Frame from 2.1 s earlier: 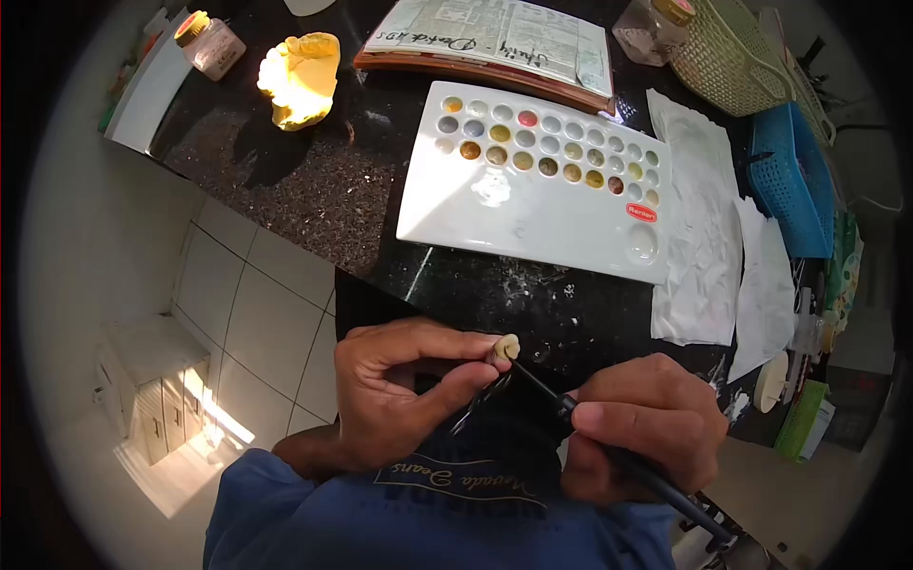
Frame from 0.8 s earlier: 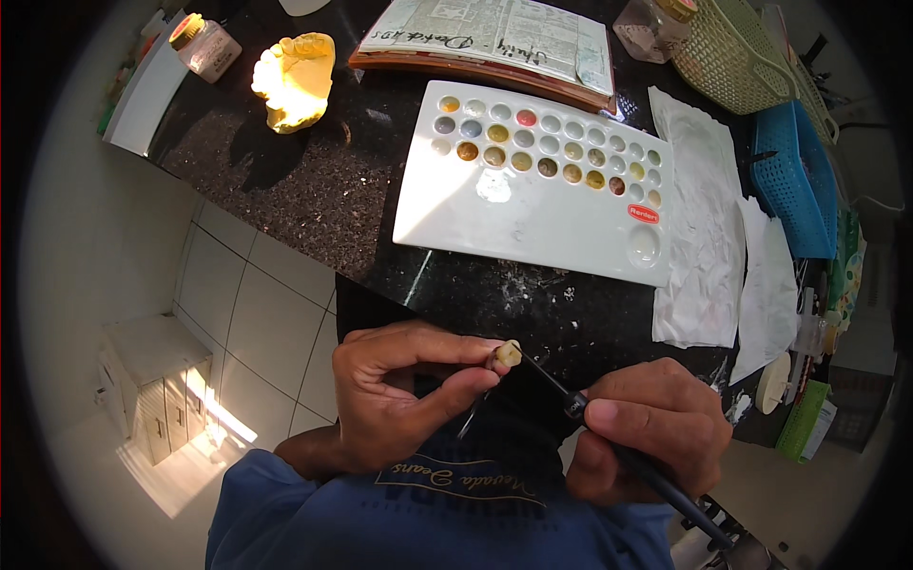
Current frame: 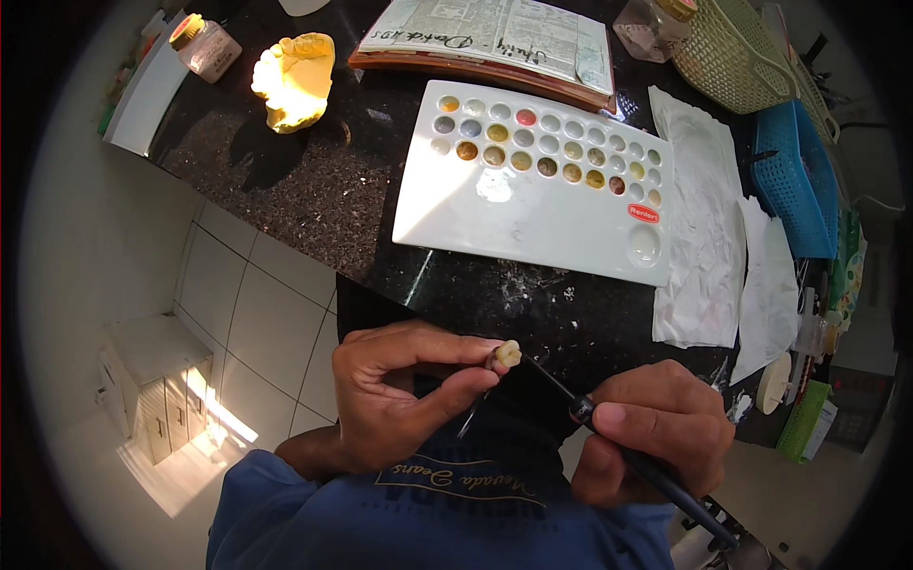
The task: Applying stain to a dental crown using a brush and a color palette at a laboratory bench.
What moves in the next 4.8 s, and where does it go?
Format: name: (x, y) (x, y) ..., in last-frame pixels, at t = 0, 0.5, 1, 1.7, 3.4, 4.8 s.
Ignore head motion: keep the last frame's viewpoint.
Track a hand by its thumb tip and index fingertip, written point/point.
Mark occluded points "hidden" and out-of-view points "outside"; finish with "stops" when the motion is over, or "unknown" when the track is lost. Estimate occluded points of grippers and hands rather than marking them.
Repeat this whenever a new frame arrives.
right hand: (568, 433)/(603, 404) (567, 431)/(606, 405) (569, 441)/(603, 413) (577, 427)/(607, 400) (567, 431)/(599, 408) (574, 436)/(624, 407)

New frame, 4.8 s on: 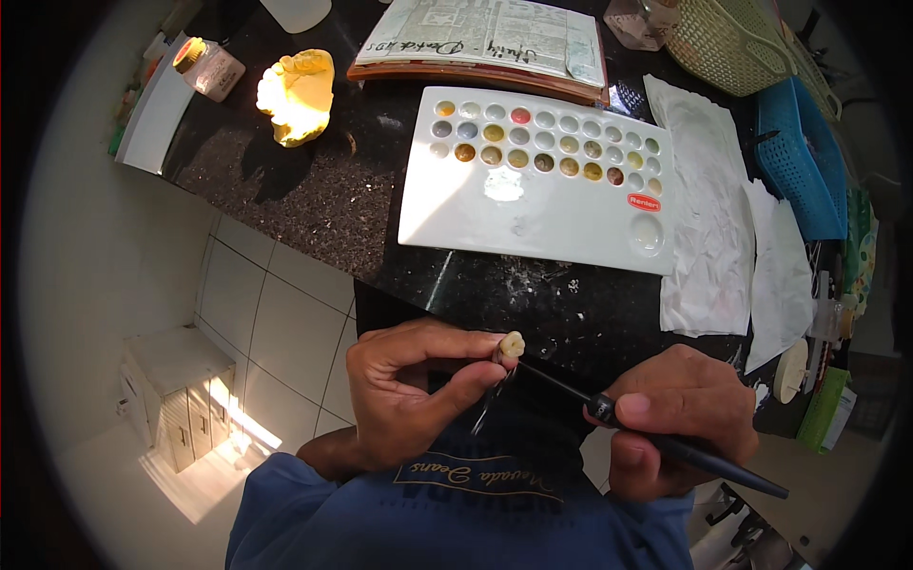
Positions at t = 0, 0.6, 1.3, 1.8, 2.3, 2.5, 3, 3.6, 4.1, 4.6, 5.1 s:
black fine-tipped brush: (649, 435) (609, 449) (609, 444) (620, 445) (645, 434) (642, 436) (665, 434) (622, 436) stops
metal forceps with clamped dental crown: (496, 380) (502, 387) (502, 386) (505, 386) (503, 390) (504, 391) (507, 396) (506, 395) (509, 393) (513, 390) (517, 386)
left hand: (495, 372)/(496, 343) (488, 369)/(507, 348) (491, 368)/(507, 348) (495, 367)/(500, 352) (499, 380)/(497, 354) (499, 385)/(507, 351) (501, 388)/(500, 363) (503, 393)/(500, 367) (507, 395)/(504, 367) unknown
right hand: (583, 429)/(628, 397) (571, 437)/(599, 415) (553, 432)/(581, 401) (566, 430)/(593, 402) (592, 420)/(621, 402) (587, 426)/(615, 405) (601, 433)/(638, 420) (574, 416)/(593, 389) (574, 414)/(588, 382) (582, 420)/(598, 389) (580, 409)/(593, 382)

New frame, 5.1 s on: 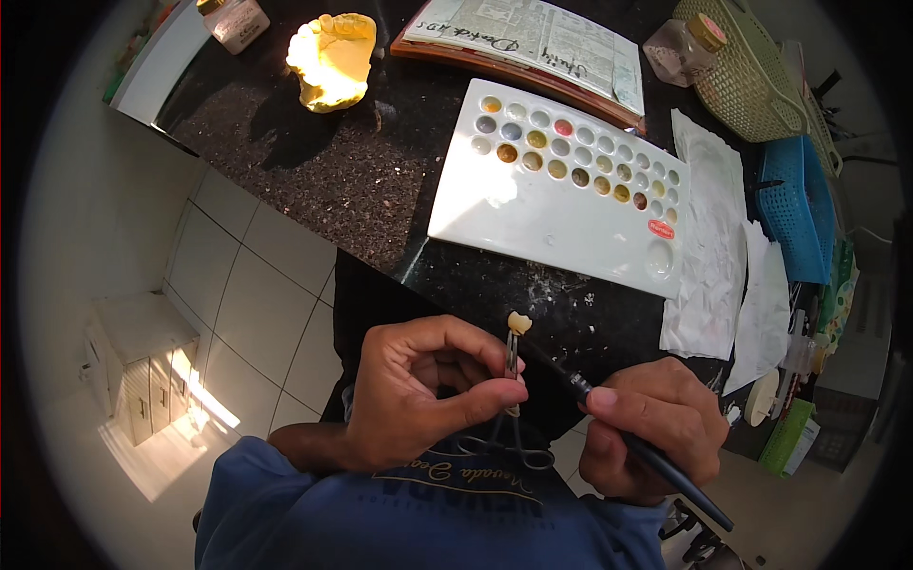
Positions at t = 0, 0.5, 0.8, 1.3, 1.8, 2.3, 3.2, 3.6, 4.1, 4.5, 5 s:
black fine-tipped brush: (628, 436) (715, 424) (722, 427) (741, 261) (717, 258) stops
metal forceps with clamped dental crown: (512, 390) (512, 421) (508, 420) (470, 411) (499, 420) (621, 499) (626, 499) (605, 485) (578, 461) (542, 455) (536, 454)
tooth shade sample tab: hidden hidden hidden hidden hidden hidden (808, 307) (808, 301) (776, 512) (589, 420) (573, 414)
grey tooth shade guide holder: hidden (799, 349) (799, 349) (799, 349) (799, 349) (761, 345) (786, 340) stops
left hand: (512, 399)/(503, 373) (500, 413)/(501, 394) (496, 410)/(502, 393) (473, 394)/(477, 387) (497, 401)/(497, 391) (633, 493)/(617, 485) (637, 493)/(622, 489) (614, 475)/(608, 472) (589, 445)/(585, 449) (556, 436)/(559, 437) (551, 434)/(550, 437)
right hand: (578, 416)/(602, 391) (692, 390)/(716, 374) (694, 392)/(713, 379) (734, 304)/(749, 262) (831, 374)/(824, 378) (800, 337)/(798, 332) (807, 310)/(808, 315) (818, 307)/(813, 308) (776, 507)/(791, 482) (589, 428)/(590, 416) (579, 425)/(585, 404)

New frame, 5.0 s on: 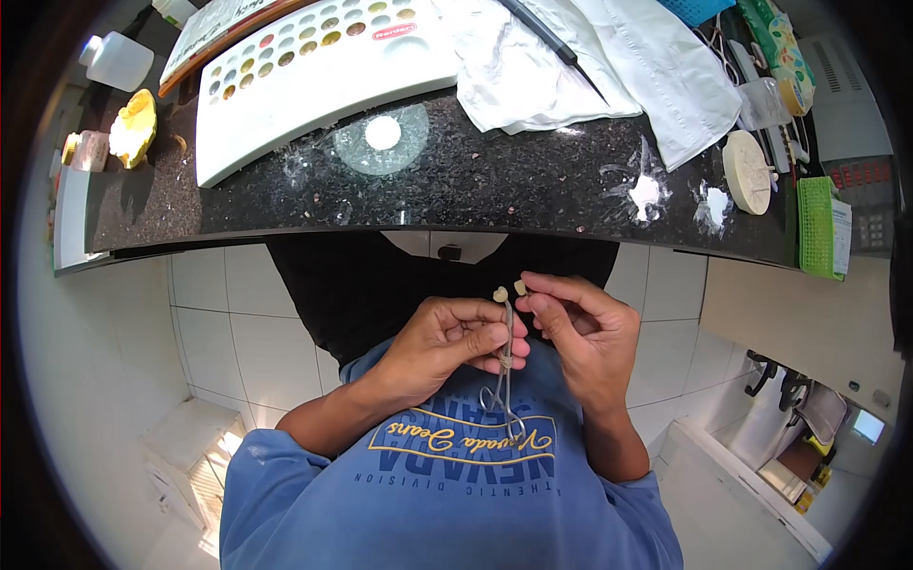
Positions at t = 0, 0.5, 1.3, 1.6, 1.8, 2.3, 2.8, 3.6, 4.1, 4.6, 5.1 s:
black fine-tipped brush: (542, 31) (542, 31) (542, 31) (542, 31) (542, 31) (530, 15) outside (318, 225) (317, 226) (314, 232) (305, 237)
metal forceps with clamped dental crown: (506, 356) (508, 365) (484, 359) (484, 347) (470, 337) (388, 293) (310, 273) stops
tooth shade sample tab: (522, 292) (512, 299) (772, 265) (799, 157) hidden hidden hidden hidden hidden hidden hidden
left hand: (508, 326)/(519, 331) (504, 330)/(521, 332) (482, 331)/(493, 333) (477, 334)/(488, 315) (459, 320)/(471, 311) (353, 277)/(375, 263) (283, 254)/(309, 239) (302, 263)/(315, 234) (302, 266)/(312, 229) stops
right hand: (535, 302)/(532, 275) (533, 305)/(537, 280) (763, 275)/(776, 264) (805, 156)/(802, 154) (815, 117)/(814, 110) (573, 37)/(577, 12) outside (290, 244)/(272, 202) (287, 250)/(274, 206) (287, 252)/(271, 209) (281, 257)/(262, 215)

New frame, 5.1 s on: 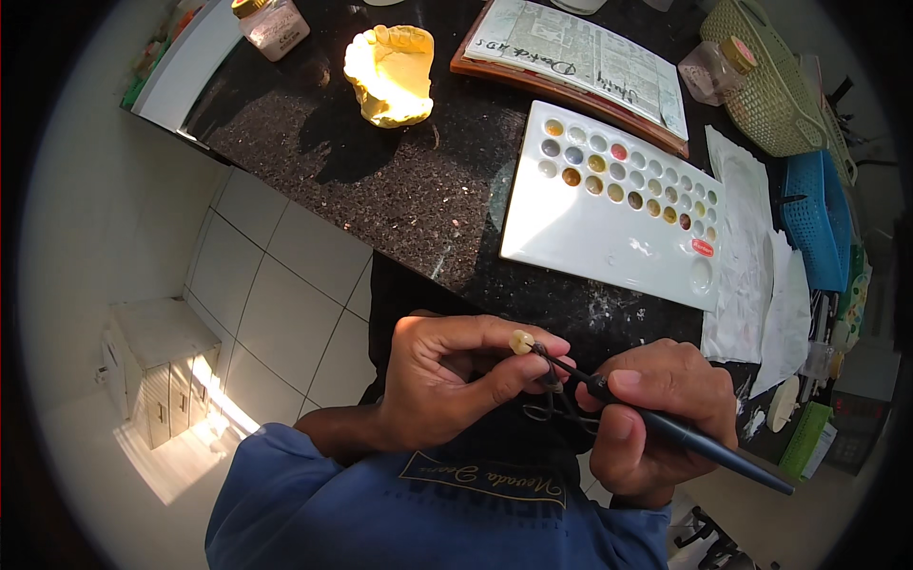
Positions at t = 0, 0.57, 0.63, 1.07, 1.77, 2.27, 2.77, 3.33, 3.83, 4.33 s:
black fine-tipped brush: (662, 423) (662, 420) (667, 420) (661, 422) (837, 286) (737, 119) (729, 123) (733, 135) stops
metal forceps with clamped dental crown: (551, 382) (550, 382) (551, 382) (551, 382) (505, 391) (504, 379) (502, 416) (496, 395) (490, 399) (489, 401)
left hand: (536, 369)/(557, 343) (534, 367)/(556, 345) (535, 368)/(557, 346) (535, 368)/(556, 345) (498, 376)/(514, 366) (476, 370)/(498, 365) (464, 420)/(515, 401) (455, 407)/(511, 369) (464, 409)/(512, 381) (460, 410)/(511, 383)
right hand: (587, 395)/(614, 371) (595, 396)/(622, 369) (601, 398)/(631, 369) (593, 395)/(615, 370) (813, 273)/(797, 231) (646, 116)/(653, 118) (636, 146)/(633, 135) (637, 164)/(630, 142) stops

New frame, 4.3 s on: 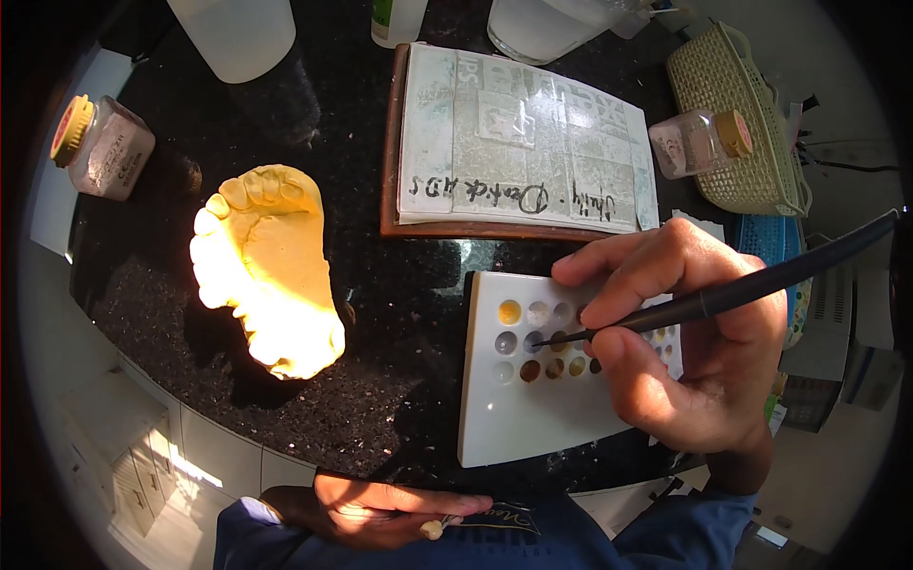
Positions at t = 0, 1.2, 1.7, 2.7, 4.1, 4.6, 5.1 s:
black fine-tipped brush: (720, 298) (577, 555) (593, 557) (603, 548) hidden (629, 551) (771, 308)
metal forceps with clamped dental crown: (464, 519) (474, 501) (512, 517) (518, 510) (518, 508) (521, 508) (497, 507)
left hand: (440, 527)/(479, 502) (461, 492)/(482, 481) (503, 506)/(517, 489) (512, 500)/(526, 481) (511, 501)/(525, 484) (515, 499)/(528, 486) (478, 500)/(488, 502)
right hand: (610, 348)/(607, 318) (542, 563)/(569, 535) (544, 549)/(575, 542) (546, 543)/(584, 531) unknown

